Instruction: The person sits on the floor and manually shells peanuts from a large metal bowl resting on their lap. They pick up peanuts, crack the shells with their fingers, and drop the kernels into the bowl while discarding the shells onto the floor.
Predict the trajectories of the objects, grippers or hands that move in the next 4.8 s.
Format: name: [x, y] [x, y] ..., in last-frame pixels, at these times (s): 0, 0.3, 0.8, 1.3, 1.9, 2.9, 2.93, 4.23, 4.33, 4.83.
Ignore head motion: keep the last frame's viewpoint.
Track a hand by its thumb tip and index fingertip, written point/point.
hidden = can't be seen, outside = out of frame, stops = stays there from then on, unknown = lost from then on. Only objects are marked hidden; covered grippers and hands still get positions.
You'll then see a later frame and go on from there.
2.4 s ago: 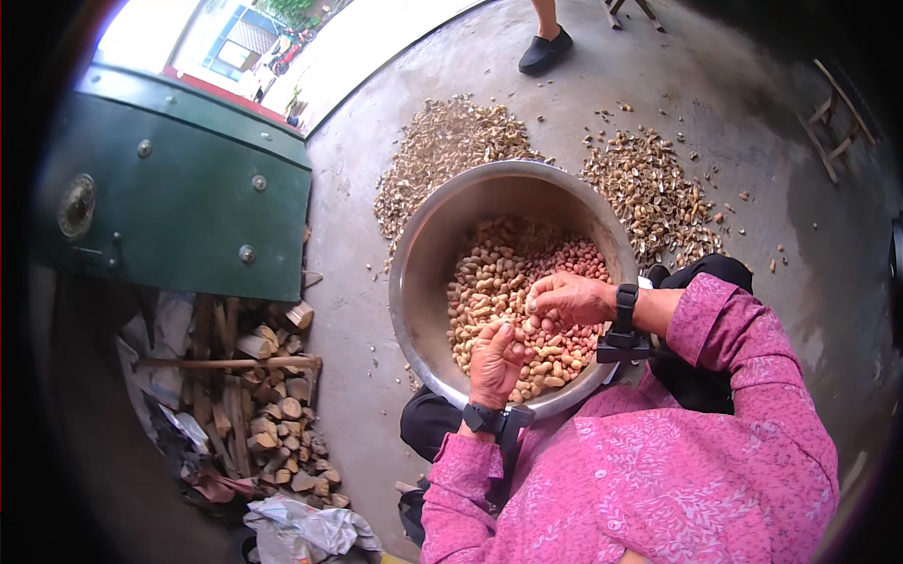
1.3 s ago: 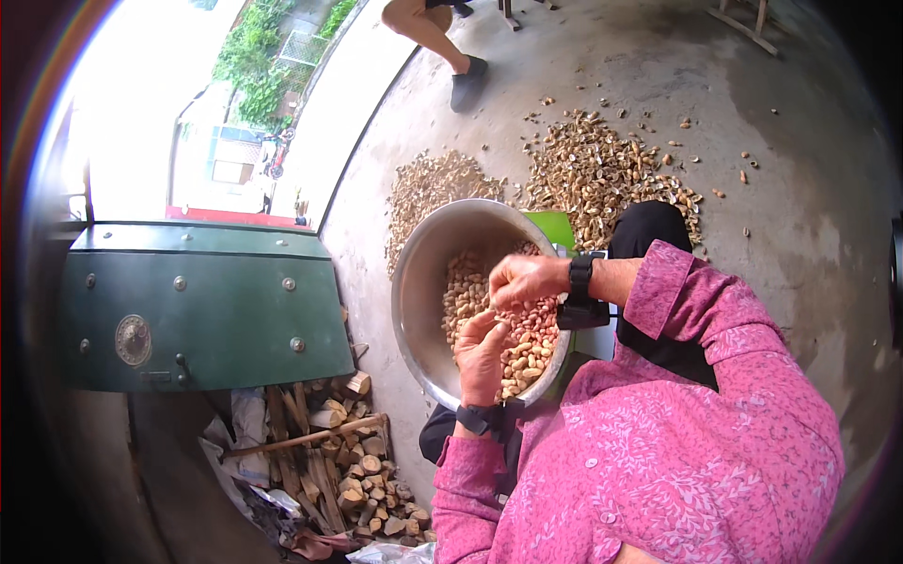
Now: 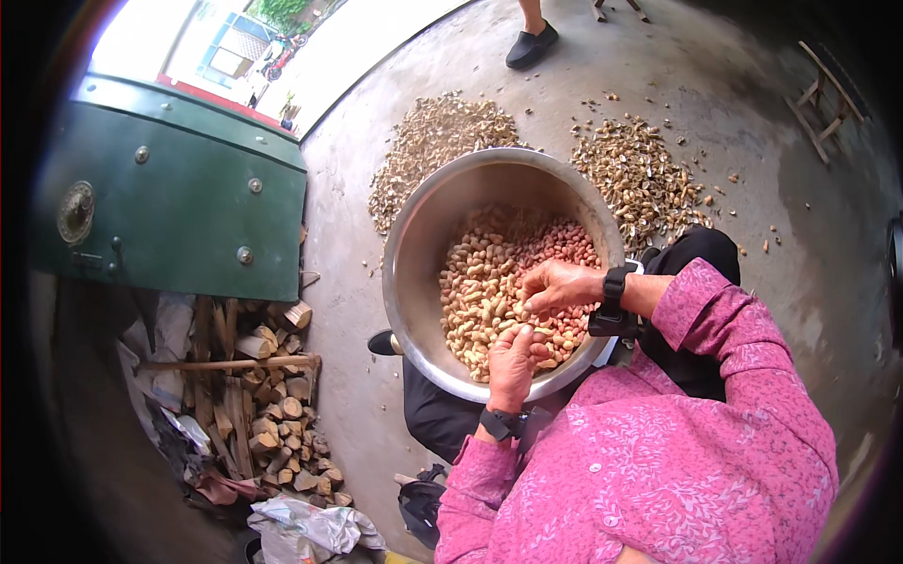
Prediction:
peanut pod: [523, 321] [515, 319] [522, 326] [523, 333] [516, 335] [490, 281] [489, 280] [556, 188] hidden hidden
left hand: [528, 329]/[532, 325] [515, 323]/[520, 319] [517, 333]/[521, 325] [526, 334]/[527, 323] [517, 341]/[518, 337] [485, 294]/[486, 282] [485, 292]/[486, 280] [502, 275]/[506, 269] [500, 274]/[503, 268] [489, 271]/[494, 267]
right hand: [530, 309]/[530, 311] [523, 320]/[525, 313] [529, 333]/[539, 326] [532, 338]/[538, 331] [525, 337]/[536, 334] [502, 283]/[490, 278] [501, 280]/[490, 276] [575, 214]/[572, 195] [584, 254]/[579, 243] [599, 269]/[602, 267]

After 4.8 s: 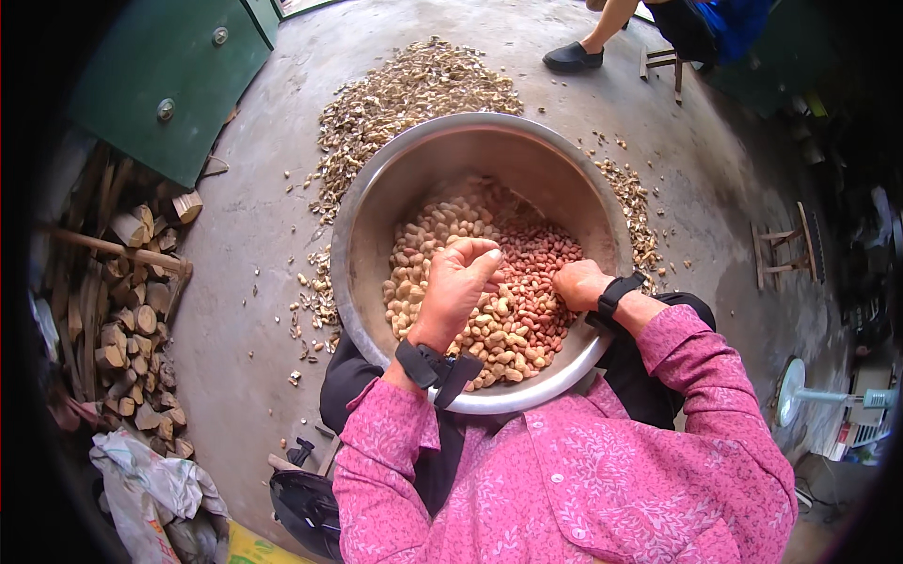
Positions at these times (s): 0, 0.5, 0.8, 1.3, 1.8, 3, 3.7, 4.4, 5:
left hand: [497, 253]/[500, 250] [506, 262]/[516, 263] [499, 261]/[505, 263] [509, 274]/[510, 270] [511, 285]/[511, 280] [512, 286]/[516, 284] [503, 281]/[509, 277] [511, 269]/[511, 272] [509, 267]/[510, 269]
right hand: [569, 292]/[569, 291] [521, 269]/[511, 264] [515, 259]/[513, 261] [512, 260]/[526, 268] [511, 275]/[523, 274] [510, 276]/[530, 279] [508, 264]/[514, 280] [510, 265]/[514, 273] [509, 263]/[516, 271]

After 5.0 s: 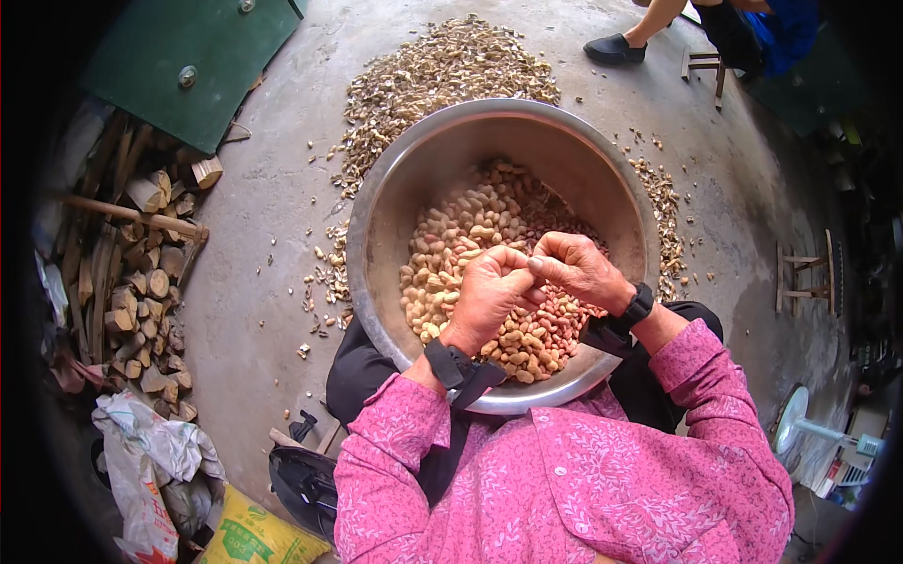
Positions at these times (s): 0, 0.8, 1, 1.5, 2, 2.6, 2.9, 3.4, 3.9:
left hand: [533, 267]/[534, 268] [530, 280]/[535, 276] [530, 274]/[533, 271] [534, 278]/[534, 275] [523, 271]/[525, 267] [517, 262]/[513, 258] [520, 262]/[519, 255] [521, 267]/[521, 259] [533, 269]/[530, 258]

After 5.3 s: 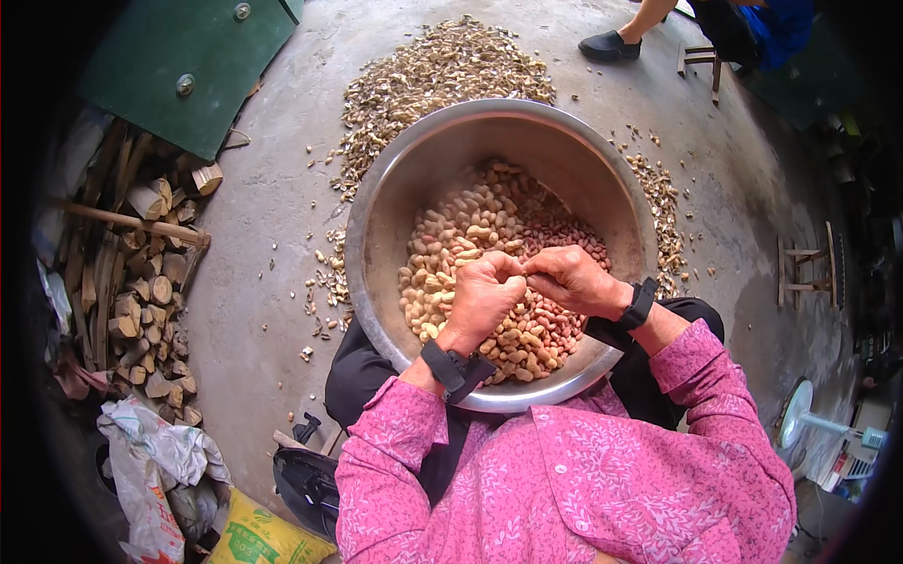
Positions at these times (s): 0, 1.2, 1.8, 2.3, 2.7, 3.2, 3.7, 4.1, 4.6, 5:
left hand: [521, 276]/[524, 273] [529, 287]/[532, 287] [516, 266]/[514, 267] [526, 275]/[533, 267] [500, 246]/[504, 245] [487, 254]/[492, 258] [500, 251]/[505, 255] [490, 264]/[492, 267] [459, 288]/[466, 287] [456, 316]/[462, 312]
right hand: [536, 279]/[532, 276] [543, 249]/[536, 253] [545, 257]/[537, 266] [562, 244]/[558, 252] [598, 173]/[588, 175] [562, 222]/[549, 211] [556, 238]/[549, 231] [592, 244]/[579, 237] [573, 285]/[572, 274] [553, 278]/[543, 271]

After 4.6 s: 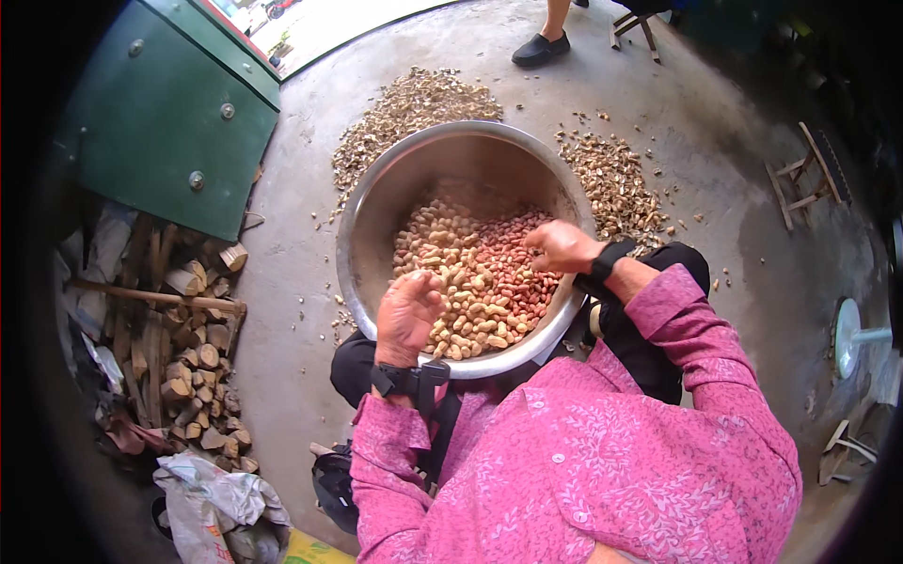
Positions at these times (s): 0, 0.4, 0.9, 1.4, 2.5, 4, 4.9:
left hand: [418, 274]/[425, 273] [420, 296]/[425, 293] [432, 297]/[437, 294] [463, 288]/[469, 288] [481, 255]/[485, 258] [483, 257]/[487, 254] [474, 257]/[479, 254]
right hand: [537, 259]/[535, 251] [528, 263]/[519, 260] [515, 276]/[512, 274] [497, 270]/[497, 273] [530, 264]/[535, 251] [485, 257]/[493, 262] [480, 250]/[490, 256]

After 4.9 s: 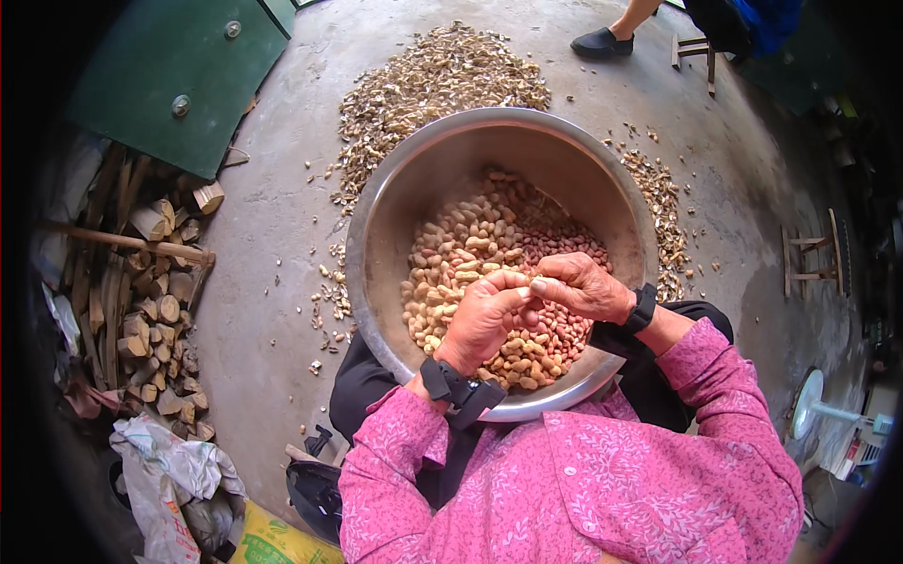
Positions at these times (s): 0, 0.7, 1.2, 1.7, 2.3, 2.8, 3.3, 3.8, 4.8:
left hand: [527, 290]/[533, 288] [513, 274]/[513, 268] [522, 280]/[519, 273] [537, 290]/[537, 282] [498, 262]/[502, 265] [492, 268]/[498, 269] [504, 268]/[509, 271] [509, 273]/[515, 277] [499, 277]/[507, 282]
right hand: [538, 286]/[543, 291] [545, 294]/[560, 285] [549, 291]/[562, 284] [550, 274]/[549, 282] [549, 277]/[547, 267] [567, 299]/[557, 291] [571, 255]/[566, 242] [577, 306]/[563, 302] [571, 240]/[554, 220]

